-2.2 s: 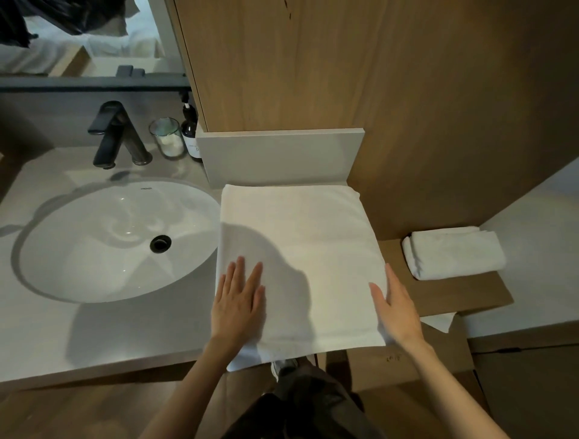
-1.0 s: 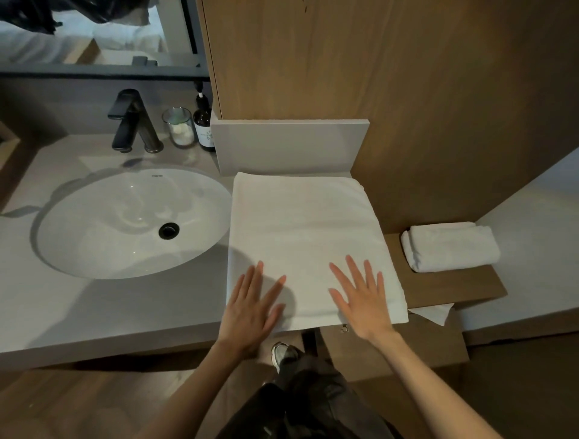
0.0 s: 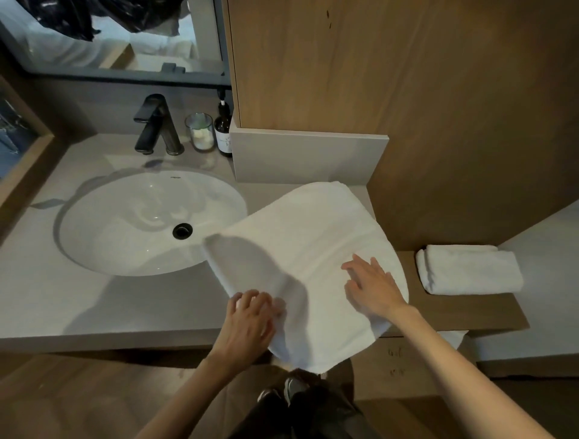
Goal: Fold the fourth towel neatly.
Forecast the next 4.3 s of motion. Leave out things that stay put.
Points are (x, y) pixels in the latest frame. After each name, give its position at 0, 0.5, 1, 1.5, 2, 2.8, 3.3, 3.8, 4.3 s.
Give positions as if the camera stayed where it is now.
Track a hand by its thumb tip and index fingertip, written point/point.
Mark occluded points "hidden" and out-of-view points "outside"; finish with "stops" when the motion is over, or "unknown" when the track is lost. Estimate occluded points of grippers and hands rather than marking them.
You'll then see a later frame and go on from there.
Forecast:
white towel: (312, 270) (305, 278) (315, 269) (317, 271) (314, 271) (315, 269) (315, 272) (317, 276) (319, 280)
left hand: (274, 321)/(278, 312) (325, 319)/(331, 313) (294, 276)/(287, 252) (274, 272)/(274, 256) (298, 242)/(296, 222) (239, 260)/(222, 253) (236, 257)/(221, 275) (229, 251)/(219, 237) (226, 251)/(230, 233)
right hand: (352, 279)/(341, 266) (342, 249)/(323, 246) (334, 267)/(331, 248) (365, 271)/(376, 268) (319, 242)/(316, 226) (377, 252)/(381, 236) (388, 258)/(384, 243) (400, 258)/(400, 240) (405, 254)/(402, 235)

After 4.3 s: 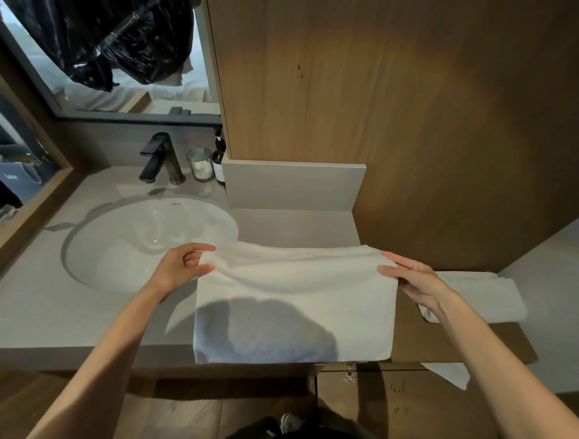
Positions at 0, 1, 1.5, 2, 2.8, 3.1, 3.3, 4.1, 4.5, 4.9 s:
white towel: (297, 297) (294, 189) (290, 263) (292, 263) (291, 263) (291, 265) (292, 265) (292, 263) (291, 268) (287, 285)
left hand: (211, 268)/(215, 251) (195, 189)/(193, 180) (196, 285)/(205, 286) (218, 265)/(208, 281) (210, 273)/(204, 285) (216, 265)/(207, 279) (222, 259)/(213, 271) (295, 286)/(287, 263) (257, 290)/(249, 266) (257, 355)/(257, 303)
right hand: (379, 272)/(379, 255) (393, 205)/(392, 195) (377, 295)/(367, 281) (376, 270)/(372, 283) (378, 270)/(376, 286) (369, 276)/(377, 270) (363, 263)/(371, 270) (290, 291)/(295, 268) (327, 292)/(326, 266) (333, 347)/(328, 296)

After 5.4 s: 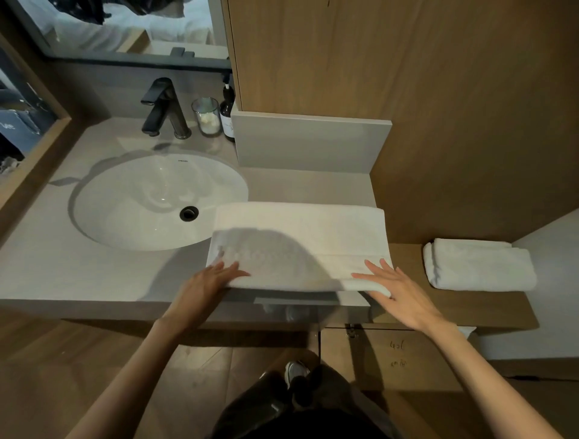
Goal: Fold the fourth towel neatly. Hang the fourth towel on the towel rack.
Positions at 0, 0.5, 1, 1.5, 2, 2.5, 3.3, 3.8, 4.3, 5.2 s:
white towel: (300, 246) (301, 229) (301, 225) (300, 229) (299, 228) (299, 229) (301, 236) (316, 259) (459, 292) hidden
left hand: (237, 289)/(246, 273) (224, 210)/(215, 224) (229, 202)/(219, 213) (220, 206)/(214, 214) (296, 220)/(293, 199) (260, 221)/(249, 203) (239, 224)/(227, 204) (249, 260)/(236, 227) (516, 254)/(494, 235) unknown
right hand: (366, 287)/(352, 275) (376, 217)/(386, 223) (377, 216)/(380, 220) (376, 223)/(387, 216) (303, 225)/(306, 209) (347, 224)/(356, 203) (357, 237)/(386, 217) (391, 243)/(410, 218) outside unknown

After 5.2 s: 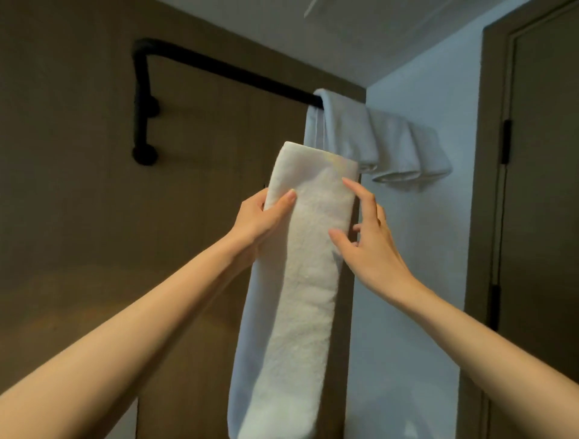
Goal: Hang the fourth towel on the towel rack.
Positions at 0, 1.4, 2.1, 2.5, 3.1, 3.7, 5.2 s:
white towel: (294, 290) (292, 121) (289, 137) (292, 135) (284, 131) (291, 130) hidden
left hand: (295, 192)/(292, 205) (286, 109)/(267, 97) (276, 118)/(251, 85) (267, 123)/(258, 97) (274, 140)/(266, 116) (284, 150)/(276, 131) (276, 300)/(275, 277)
right hand: (331, 227)/(342, 178) (305, 73)/(310, 57) (272, 86)/(274, 70) (270, 93)/(270, 65) (277, 97)/(268, 71) (275, 95)/(277, 67) (318, 312)/(316, 291)

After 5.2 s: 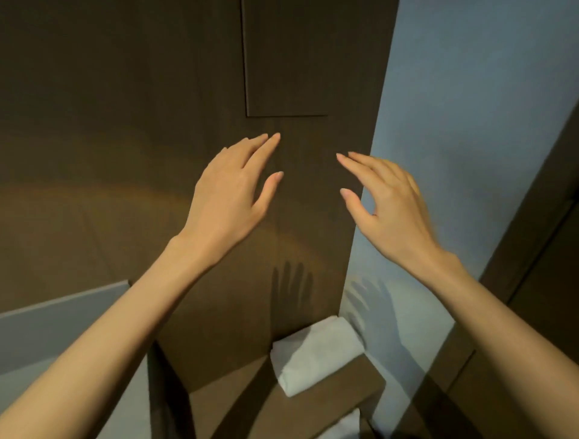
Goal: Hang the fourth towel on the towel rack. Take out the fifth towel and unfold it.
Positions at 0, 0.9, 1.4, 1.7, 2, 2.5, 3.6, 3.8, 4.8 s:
white towel: (344, 427) (344, 427) (344, 427) (344, 427) (344, 427) (335, 431) outside outside outside
left hand: (276, 172)/(272, 134) outside/(298, 433) outside outside outside outside outside outside outside
right hand: (345, 187)/(341, 156) outside outside outside outside outside outside outside outside

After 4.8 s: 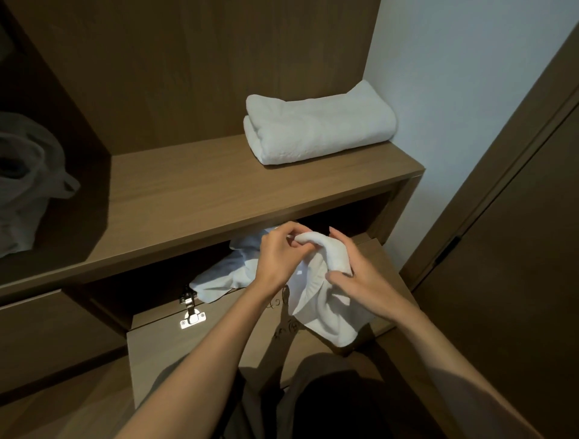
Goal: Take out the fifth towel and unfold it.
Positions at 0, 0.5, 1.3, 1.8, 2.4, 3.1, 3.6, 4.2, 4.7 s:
white towel: (324, 285) (329, 287) (335, 274) (366, 255) (453, 195) hidden hidden hidden hidden
crumpled white towel: (231, 270) (232, 270) (245, 270) (231, 256) (245, 256) (245, 256) (245, 256) hidden hidden
left hand: (314, 243)/(316, 236) (289, 276)/(291, 254) (262, 296)/(275, 274) (264, 273)/(264, 258) (366, 227)/(340, 186) unknown
right hand: (317, 270)/(324, 227) (360, 290)/(336, 264) (335, 268)/(341, 247) (375, 254)/(369, 232) (464, 134)/(431, 111) unknown

